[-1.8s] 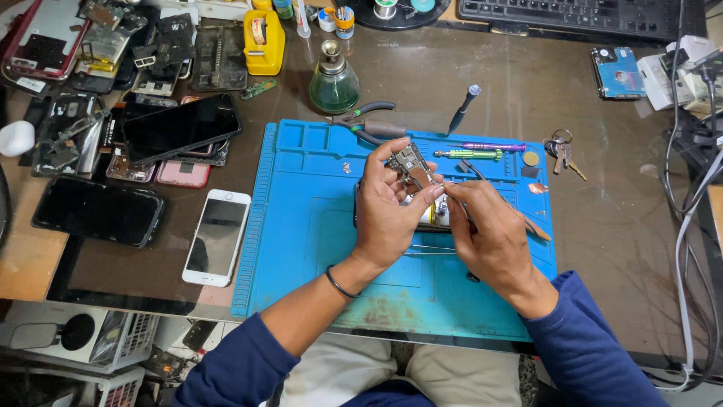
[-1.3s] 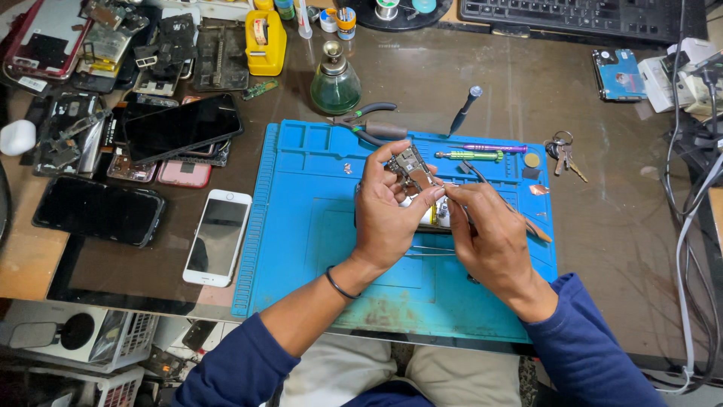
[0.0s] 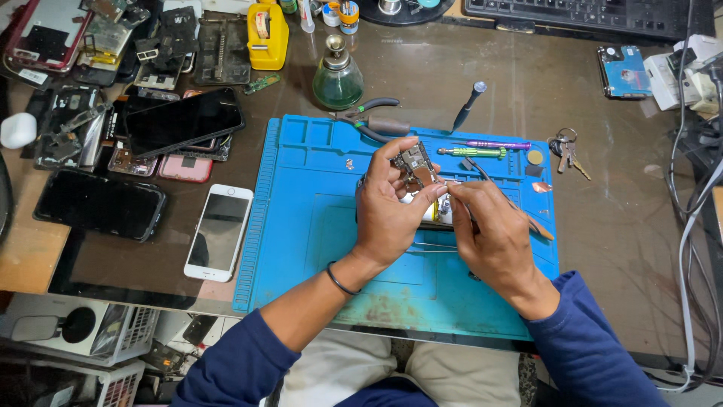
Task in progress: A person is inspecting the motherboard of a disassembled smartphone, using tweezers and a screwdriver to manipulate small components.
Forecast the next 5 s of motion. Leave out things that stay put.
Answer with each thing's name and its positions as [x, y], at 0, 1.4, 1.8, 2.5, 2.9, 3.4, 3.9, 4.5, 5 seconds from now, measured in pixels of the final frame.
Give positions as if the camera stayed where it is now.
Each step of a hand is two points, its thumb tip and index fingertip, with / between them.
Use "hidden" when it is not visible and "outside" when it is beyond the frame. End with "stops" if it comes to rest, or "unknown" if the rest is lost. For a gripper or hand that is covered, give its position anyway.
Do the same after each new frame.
smartphone motherboard: [416, 166] [422, 166] [423, 165] [426, 168] [427, 169] [439, 175] [440, 182] [259, 109] [289, 113]
thin metal precision tool: [446, 184] [450, 181] [454, 184] [462, 189] [483, 199] [465, 204] [490, 184] [401, 153] [373, 150]
left hand: [444, 188]/[411, 136] [449, 193]/[420, 128] [434, 182]/[419, 127] [436, 189]/[418, 127] [435, 188]/[417, 127] [445, 201]/[435, 142] [439, 204]/[440, 144] [282, 125]/[216, 90] [287, 127]/[256, 91]
right hand: [453, 198]/[445, 189] [461, 192]/[453, 185] [469, 194]/[450, 179] [470, 196]/[448, 180] [465, 196]/[458, 172] [461, 195]/[455, 189] [476, 182]/[470, 184] [398, 164]/[403, 152] [362, 156]/[359, 152]

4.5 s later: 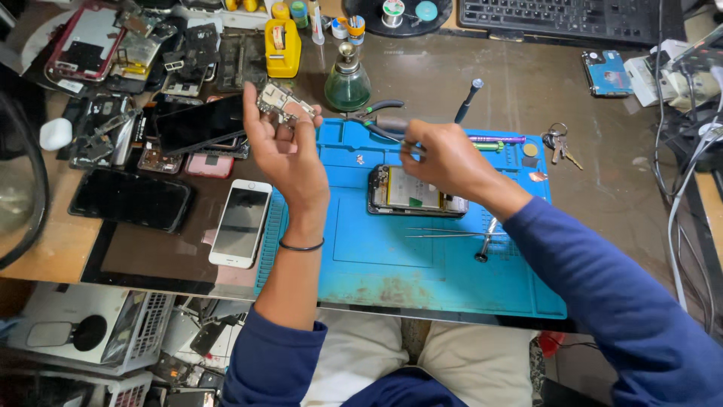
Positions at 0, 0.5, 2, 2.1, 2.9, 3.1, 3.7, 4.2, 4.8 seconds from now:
smartphone motherboard: [286, 104] [312, 108] [438, 146] [439, 147] stops
thin metal precision tool: [409, 147] [383, 145] [472, 148] [472, 148] [470, 150] [469, 151] [466, 153] [467, 156] [468, 150]
left hand: [305, 119]/[249, 87] [310, 120]/[283, 89] [451, 152]/[429, 122] [453, 153]/[431, 123] [456, 157]/[434, 121] [456, 158]/[436, 124] [455, 159]/[438, 126] [454, 159]/[438, 124] [455, 158]/[436, 133]
right hand: [406, 157]/[411, 146] [373, 151]/[370, 147] [476, 157]/[469, 146] [477, 157]/[469, 145] [476, 159]/[467, 150] [475, 159]/[467, 151] [474, 161]/[464, 156] [474, 163]/[467, 162] [472, 158]/[463, 151]

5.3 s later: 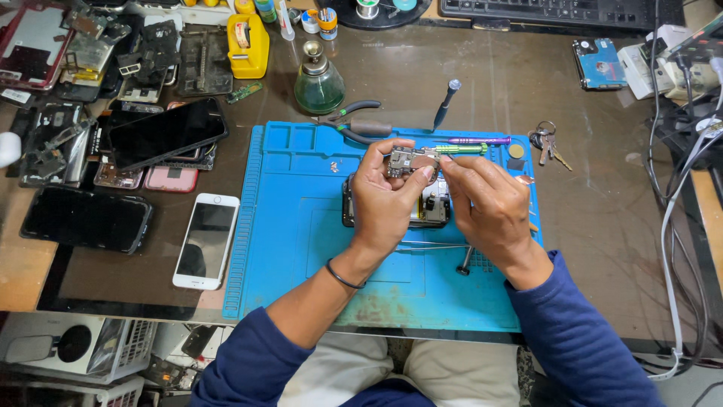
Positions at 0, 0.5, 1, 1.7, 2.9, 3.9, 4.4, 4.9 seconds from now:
smartphone motherboard: [412, 162] [411, 163] [411, 162] [413, 163] [413, 160] [415, 164] [423, 157] [443, 168]
thin metal precision tool: [442, 161] [442, 165] [444, 160] [443, 165] [444, 162] [473, 184] [469, 180] [482, 180]
left hand: [429, 168]/[411, 140] [427, 169]/[409, 139] [428, 167]/[408, 140] [430, 169]/[409, 140] [426, 161]/[412, 135] [425, 162]/[412, 141] [426, 158]/[428, 137] [420, 148]/[451, 147]
right hand: [446, 171]/[439, 166] [449, 173]/[442, 174] [449, 167]/[438, 163] [449, 174]/[442, 174] [449, 173]/[440, 170] [454, 164]/[449, 156] [448, 165]/[448, 146] [468, 165]/[465, 166]

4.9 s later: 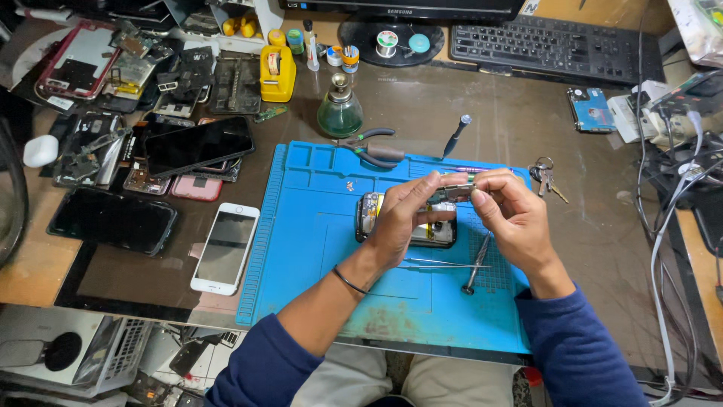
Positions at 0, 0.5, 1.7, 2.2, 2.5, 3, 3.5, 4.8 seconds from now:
smartphone motherboard: [454, 192] [459, 210] [461, 198] [460, 202] [459, 202] [453, 200] stops
thin metal precision tool: [490, 205] [503, 205] [499, 218] [495, 216] stops
left hand: [437, 173]/[462, 173] [464, 200]/[470, 182] [467, 217]/[471, 172] [457, 197]/[469, 178] [456, 196]/[469, 178] [454, 192]/[466, 174] [444, 185]/[459, 168] [439, 193]/[447, 177]
right hand: [476, 191]/[473, 192] [477, 194]/[473, 177] [466, 202]/[467, 207] [462, 208]/[464, 212] [461, 210]/[462, 211] [459, 206]/[459, 204] [468, 196]/[460, 189] [468, 195]/[467, 199]

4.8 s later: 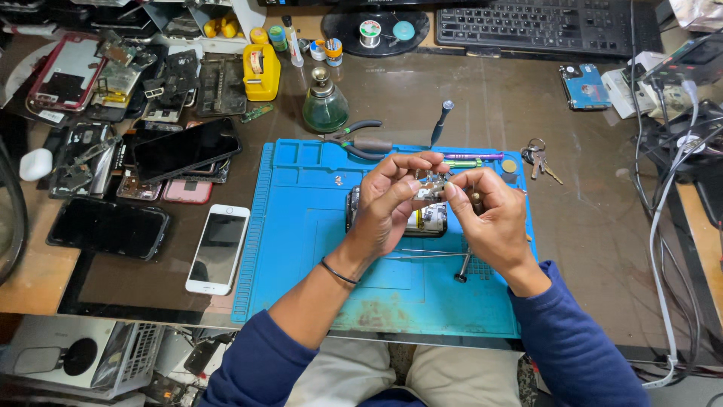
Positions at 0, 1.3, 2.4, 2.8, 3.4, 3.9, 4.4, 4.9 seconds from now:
smartphone motherboard: [432, 187] [439, 185] [334, 144] [292, 147] [311, 154] [387, 163] [426, 166] [426, 166]
thin metal precision tool: [477, 200] [483, 204] [459, 212] [373, 180] [410, 177] [446, 175] [448, 182] [443, 183]
left hand: [419, 182]/[428, 166] [435, 181]/[444, 152] [327, 138]/[333, 111] [266, 141]/[301, 115] [291, 155]/[308, 115] [378, 167]/[382, 130] [432, 178]/[419, 131] [435, 176]/[418, 132]
right hand: [453, 182]/[452, 187] [456, 177]/[457, 179] [439, 194]/[445, 199] [365, 183]/[364, 170] [357, 174]/[359, 162] [450, 179]/[438, 159] [456, 184]/[445, 170] [457, 184]/[438, 174]

